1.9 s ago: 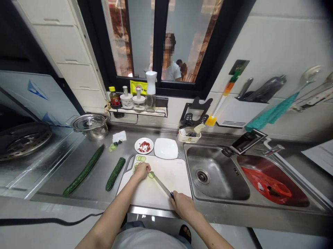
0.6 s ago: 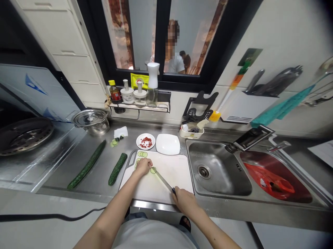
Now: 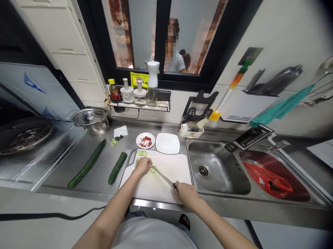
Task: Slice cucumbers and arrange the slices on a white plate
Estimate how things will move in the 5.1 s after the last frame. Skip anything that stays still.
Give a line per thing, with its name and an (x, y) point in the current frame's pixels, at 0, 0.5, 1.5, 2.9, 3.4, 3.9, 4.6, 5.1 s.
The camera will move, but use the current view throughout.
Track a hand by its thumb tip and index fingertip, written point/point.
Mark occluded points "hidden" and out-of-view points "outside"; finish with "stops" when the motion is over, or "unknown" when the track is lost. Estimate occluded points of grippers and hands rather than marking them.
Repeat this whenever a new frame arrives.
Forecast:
kitchen knife with black handle: (167, 180) (167, 181) (184, 175) (176, 176) (178, 175) (178, 176) (176, 177) (169, 185)
round cucumber slice: (153, 169) (153, 169) (153, 169) hidden (137, 173) (137, 173) hidden hidden
round cucumber slice: (145, 154) (145, 154) (145, 154) (145, 154) (145, 154) (145, 154) (152, 168) (151, 168)
right hand: (175, 188)/(177, 187) (175, 189)/(176, 190) (186, 188)/(184, 187) (178, 188)/(179, 194) (181, 187)/(183, 194) (182, 188)/(183, 196) (179, 190)/(181, 197) (177, 197)/(179, 201)

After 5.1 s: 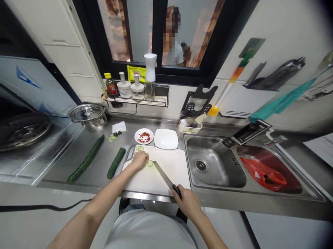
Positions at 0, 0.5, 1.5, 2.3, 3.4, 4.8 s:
kitchen knife with black handle: (167, 179) (165, 179) (165, 176) (163, 173) (163, 173) (163, 170)
right hand: (174, 190)/(176, 194) (173, 190)/(175, 193) (174, 184)/(176, 185) (170, 181)/(173, 181) (171, 182)/(173, 182) (173, 177)/(175, 177)

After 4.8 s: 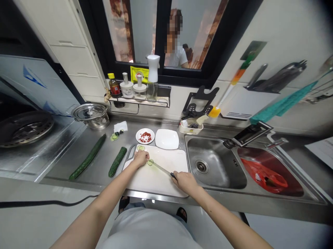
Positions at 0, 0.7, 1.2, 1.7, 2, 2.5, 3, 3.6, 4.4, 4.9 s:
kitchen knife with black handle: (164, 170) (170, 169) (172, 170) (172, 170) (171, 169) (171, 169) (171, 169) (172, 169) (166, 171) (164, 174)
round cucumber slice: (150, 163) (151, 163) (151, 163) (142, 170) (137, 171) (135, 171) (135, 171) (135, 171) hidden hidden
round cucumber slice: hidden (142, 148) (142, 148) (142, 148) (142, 148) (142, 148) (142, 148) (143, 148) (153, 158) (152, 159)
left hand: (146, 159)/(148, 159) (148, 159)/(149, 159) (148, 160)/(150, 160) (140, 169)/(140, 167) (134, 170)/(133, 166) (131, 169)/(131, 166) (138, 154)/(137, 151) (141, 149)/(141, 148) (150, 157)/(151, 155) (149, 156)/(150, 153)
right hand: (173, 177)/(175, 177) (175, 178)/(176, 181) (176, 180)/(178, 183) (176, 180)/(177, 183) (176, 180)/(178, 183) (176, 180)/(177, 182) (176, 180)/(177, 182) (176, 179)/(177, 181) (173, 181)/(174, 184) (171, 184)/(173, 187)

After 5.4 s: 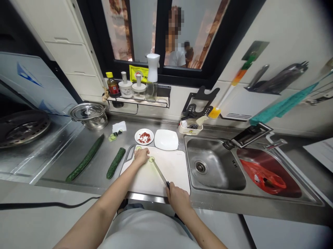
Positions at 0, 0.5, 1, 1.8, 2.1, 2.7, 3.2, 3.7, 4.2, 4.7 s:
kitchen knife with black handle: (162, 176) (161, 173) (161, 173) (161, 173) (161, 170) (162, 170) (161, 171) (162, 172) (171, 173) (173, 171)
right hand: (169, 187)/(170, 188) (167, 184)/(169, 185) (167, 184)/(169, 185) (167, 183)/(169, 184) (169, 180)/(170, 181) (169, 179)/(171, 179) (169, 181)/(170, 181) (169, 181)/(171, 182) (176, 183)/(177, 187) (177, 181)/(178, 184)

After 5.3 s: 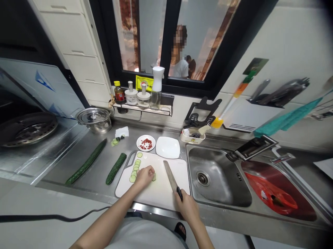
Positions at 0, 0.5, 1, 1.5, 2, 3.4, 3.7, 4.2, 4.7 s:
kitchen knife with black handle: (172, 180) (172, 180) (172, 179) (172, 179) (172, 180) (168, 183) (165, 187) stops
round cucumber slice: (153, 177) (135, 183) (132, 182) (132, 182) (132, 182) hidden hidden hidden hidden
round cucumber slice: (139, 154) (139, 154) (139, 154) (139, 154) (139, 155) (153, 170) stops
left hand: (151, 175)/(153, 173) (132, 181)/(133, 181) (129, 179)/(130, 180) (135, 163)/(135, 161) (139, 155)/(138, 153) (151, 166)/(151, 164) stops
right hand: (177, 191)/(178, 195) (176, 192)/(178, 194) (176, 192)/(178, 194) (176, 191)/(177, 195) (176, 192)/(177, 195) (174, 195)/(175, 198) (171, 199)/(174, 203) (173, 202)/(175, 204) (171, 199)/(173, 201)

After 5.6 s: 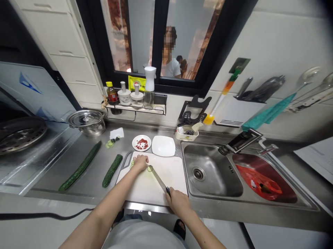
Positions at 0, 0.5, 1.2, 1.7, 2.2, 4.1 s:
kitchen knife with black handle: (161, 182) (162, 183) (161, 181) (161, 181) (161, 180) (181, 182)
right hand: (168, 192)/(169, 194) (169, 195)/(171, 196) (168, 191)/(170, 194) (168, 191)/(170, 194) (168, 189)/(170, 190) (182, 185)/(183, 191)

